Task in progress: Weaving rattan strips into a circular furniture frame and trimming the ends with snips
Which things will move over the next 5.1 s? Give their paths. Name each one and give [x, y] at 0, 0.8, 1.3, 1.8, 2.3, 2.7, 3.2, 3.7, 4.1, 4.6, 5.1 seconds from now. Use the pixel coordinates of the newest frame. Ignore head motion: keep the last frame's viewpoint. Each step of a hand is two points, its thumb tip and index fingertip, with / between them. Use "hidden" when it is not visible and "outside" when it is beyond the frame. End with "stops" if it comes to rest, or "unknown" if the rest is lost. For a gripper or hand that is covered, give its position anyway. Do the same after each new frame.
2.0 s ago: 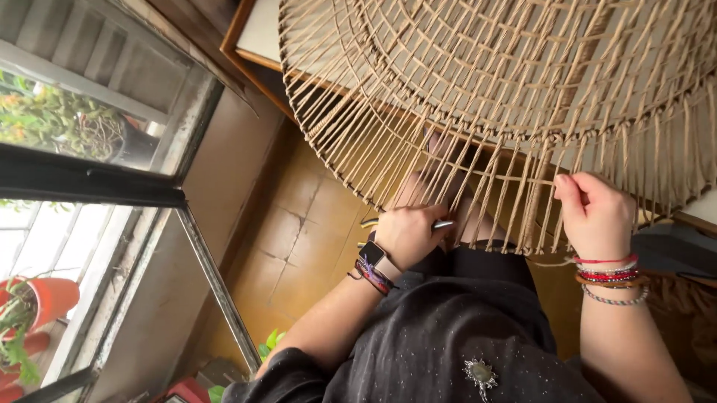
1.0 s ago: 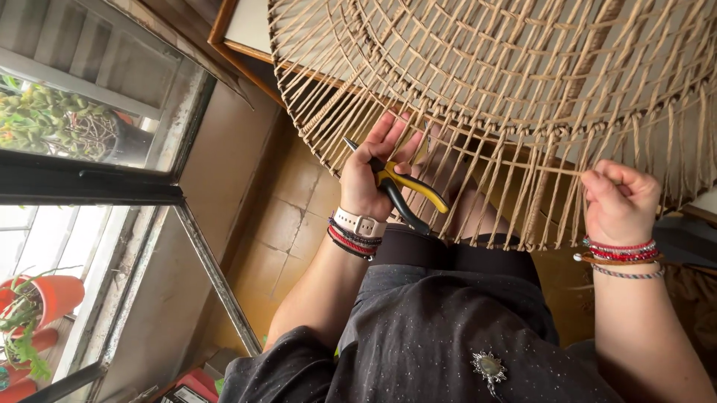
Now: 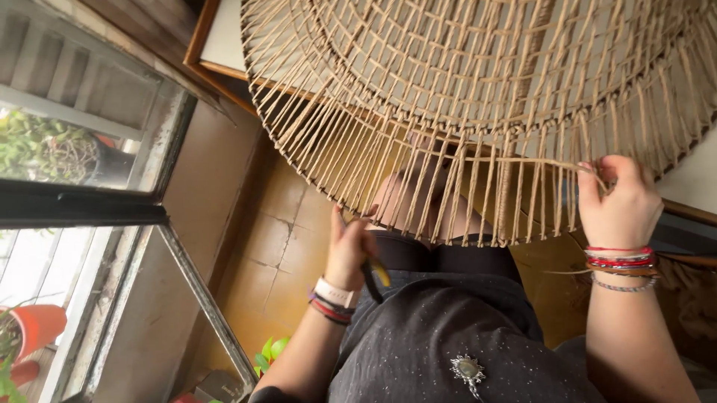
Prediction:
round woven rattan frame: [482, 95] [485, 92] [481, 105] [469, 117] stops
yellow and black pliers: [370, 263] [306, 176] [387, 244] [429, 260] [381, 229] [394, 245] [447, 236] [463, 231] [473, 248] [498, 247] [484, 249]
loose rattan strip: [504, 160] [466, 181] [484, 222] [343, 231] [416, 210] [325, 200] [317, 158] [390, 178] [328, 203] [339, 216] [344, 215]
left hand: [366, 223]/[342, 199] [315, 159]/[288, 126] [398, 241]/[409, 205] [464, 255]/[453, 234] [408, 221]/[409, 222] [374, 182]/[395, 183] [393, 176]/[389, 171] [381, 180]/[378, 171] [421, 201]/[413, 201] [430, 206]/[413, 185] [444, 209]/[430, 212]
right hand: [586, 164]/[602, 165] [528, 213]/[530, 216] [556, 228]/[548, 224] [470, 251]/[467, 249] [485, 205]/[487, 201] [400, 295]/[391, 250] [462, 279]/[437, 273] [466, 256]/[469, 251] [483, 276]/[462, 264] [509, 277]/[491, 276] [495, 276]/[472, 269]

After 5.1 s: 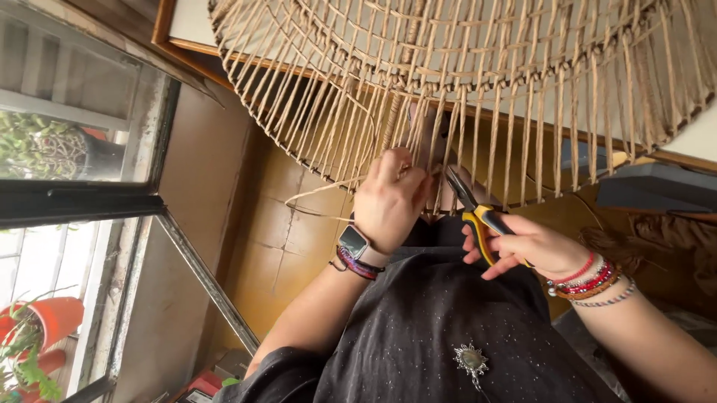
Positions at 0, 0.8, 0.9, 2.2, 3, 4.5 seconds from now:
round woven rattan frame: [462, 81] [462, 81] [462, 81] [462, 81] [462, 81] [473, 66]
yellow and black pliers: [477, 215] [500, 208] [496, 203] [562, 193] [643, 171] [570, 184]
loose rattan strip: [325, 188] [345, 184] [343, 183] [396, 175] [414, 170] [420, 161]
left hand: [431, 176]/[416, 180] [463, 177]/[448, 179] [463, 177]/[447, 176] [531, 160]/[512, 164] [533, 154]/[508, 151] [462, 215]/[460, 204]
right hand: [488, 243]/[465, 237] [514, 233]/[488, 224] [517, 232]/[489, 224] [570, 216]/[542, 213] [667, 214]/[626, 210] [579, 216]/[572, 197]

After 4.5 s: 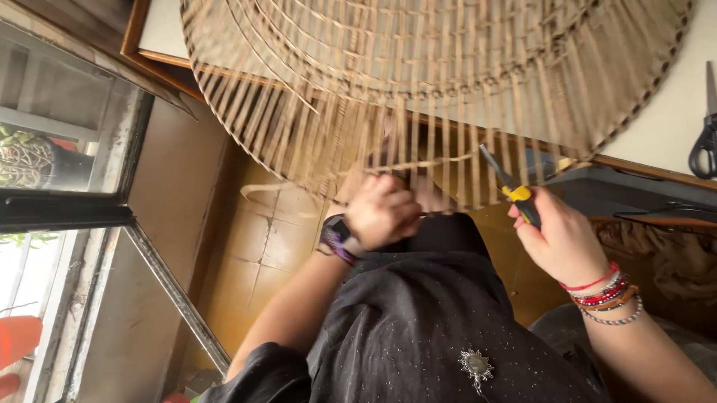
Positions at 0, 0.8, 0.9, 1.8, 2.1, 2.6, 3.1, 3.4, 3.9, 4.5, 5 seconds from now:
yellow and black pliers: [516, 193] [509, 194] [515, 200] [514, 177] [524, 188] [514, 178] [561, 190] [421, 197] [394, 212] stops
loose rattan strip: [375, 169] [316, 159] [318, 157] [350, 147] [367, 148] [365, 153] [403, 152] [403, 152] [410, 144] [473, 131] [449, 137]
left hand: [420, 222]/[418, 211] [409, 192]/[392, 150] [405, 191]/[400, 147] [452, 151]/[442, 144] [499, 144]/[484, 146] [481, 148]/[461, 150] [498, 197]/[499, 159] [430, 200]/[435, 201] [409, 215]/[394, 211] stops
right hand: [525, 222]/[519, 204] [521, 215]/[525, 208] [525, 225]/[526, 209] [529, 200]/[523, 185] [545, 216]/[514, 210] [534, 200]/[512, 202] [558, 223]/[554, 201] [488, 181]/[504, 161] [565, 114]/[575, 122] [635, 106]/[631, 105] [568, 112]/[575, 126]

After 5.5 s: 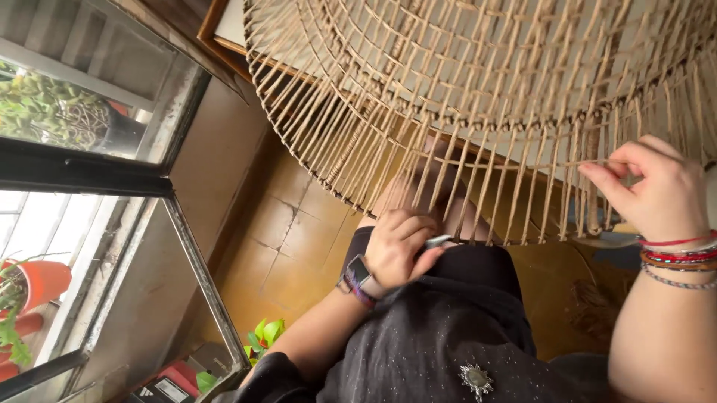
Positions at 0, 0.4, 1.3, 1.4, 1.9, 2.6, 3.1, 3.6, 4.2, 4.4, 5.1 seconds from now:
round woven rattan frame: [487, 98] [477, 101] [496, 97] [500, 93] [480, 92] [489, 109] [479, 135] stops
yellow and black pliers: [429, 243] [381, 206] [345, 229] [345, 223] [257, 128] [400, 204] [362, 213] [444, 257] [403, 228] [429, 223] [543, 218]
loose rattan strip: [493, 166] [508, 162] [517, 154] [527, 151] [436, 157] [493, 203] [447, 207] [429, 226] [399, 289] [392, 312] [440, 280]
left hand: [443, 249]/[435, 234] [358, 163]/[381, 195] [308, 206]/[337, 219] [307, 200]/[338, 217] [221, 95]/[260, 93] [411, 214]/[389, 218] [375, 222]/[355, 224] [458, 272]/[448, 259] [403, 195]/[431, 196] [422, 192]/[443, 174] [353, 170]/[354, 159]
right hand: [584, 164]/[618, 179] [605, 156]/[648, 184] [632, 145]/[634, 152] [644, 137]/[625, 160] [483, 192]/[493, 193] [615, 214]/[624, 219] [522, 238]/[524, 241] [463, 249]/[466, 251] [453, 273]/[449, 237] [414, 269]/[412, 202] [519, 266]/[507, 238]

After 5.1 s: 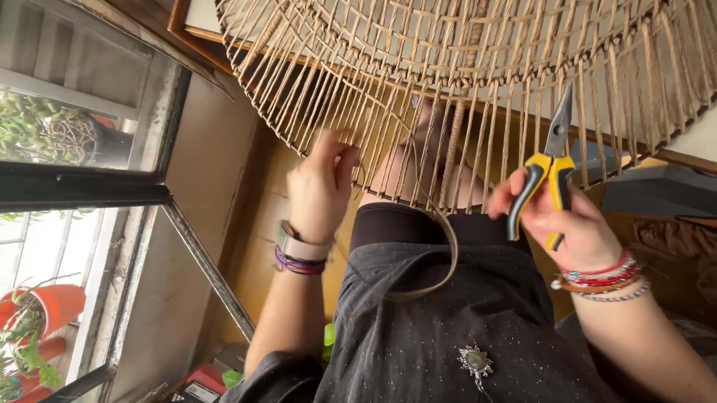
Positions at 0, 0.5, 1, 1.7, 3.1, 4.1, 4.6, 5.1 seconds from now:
yellow and black pliers: [549, 168] [472, 207] [511, 215] [490, 229] [485, 216] [533, 223] [507, 204] [535, 214]
loose rattan strip: [451, 246] [429, 233] [416, 226] [429, 201] [318, 187] [355, 206] [358, 199] [386, 188]
left hand: [351, 146]/[351, 135] [419, 162]/[414, 161] [409, 156]/[408, 148] [449, 245]/[446, 252] [407, 166]/[401, 169] [488, 191]/[486, 182] [475, 173]/[456, 165] [501, 172]/[482, 177]
right hand: [530, 219]/[515, 193] [489, 247]/[457, 236] [522, 247]/[498, 240] [504, 279]/[469, 260] [501, 258]/[465, 241] [538, 250]/[532, 233] [517, 232]/[495, 220] [547, 238]/[520, 228]

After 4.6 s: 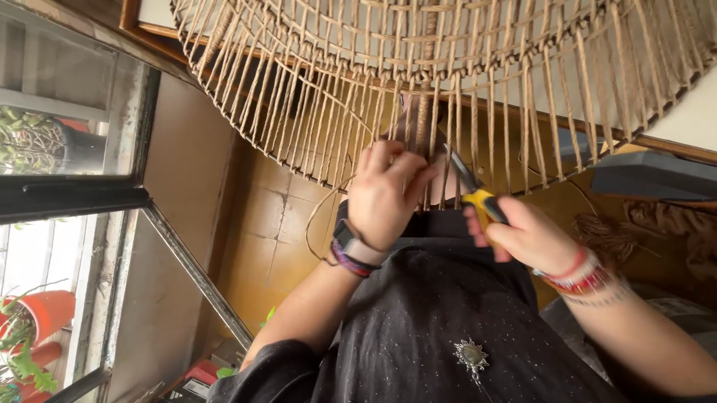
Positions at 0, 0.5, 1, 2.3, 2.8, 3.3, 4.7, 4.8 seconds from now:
round woven rattan frame: [437, 78] [437, 78] [437, 78] [437, 78] [437, 78] [456, 55] [416, 92] [416, 92]
yellow and black pliers: [478, 199] [507, 209] [576, 194] [583, 179] [633, 137] [589, 149] [474, 206] [490, 223]
loose rattan strip: [319, 204] [348, 190] [362, 177] [405, 167] [501, 130] [446, 145] [313, 131] [315, 131]
left hand: [437, 172]/[420, 164] [464, 170]/[447, 174] [504, 170]/[497, 136] [537, 143]/[525, 142] [518, 159]/[500, 143] [471, 210]/[445, 202] [373, 180]/[362, 144] [367, 169]/[361, 157]
right hand: [489, 227]/[468, 216] [519, 232]/[493, 223] [587, 228]/[575, 211] [591, 203]/[564, 197] [640, 167]/[631, 156] [605, 173]/[606, 147] [474, 235]/[468, 228] [501, 255]/[489, 251]

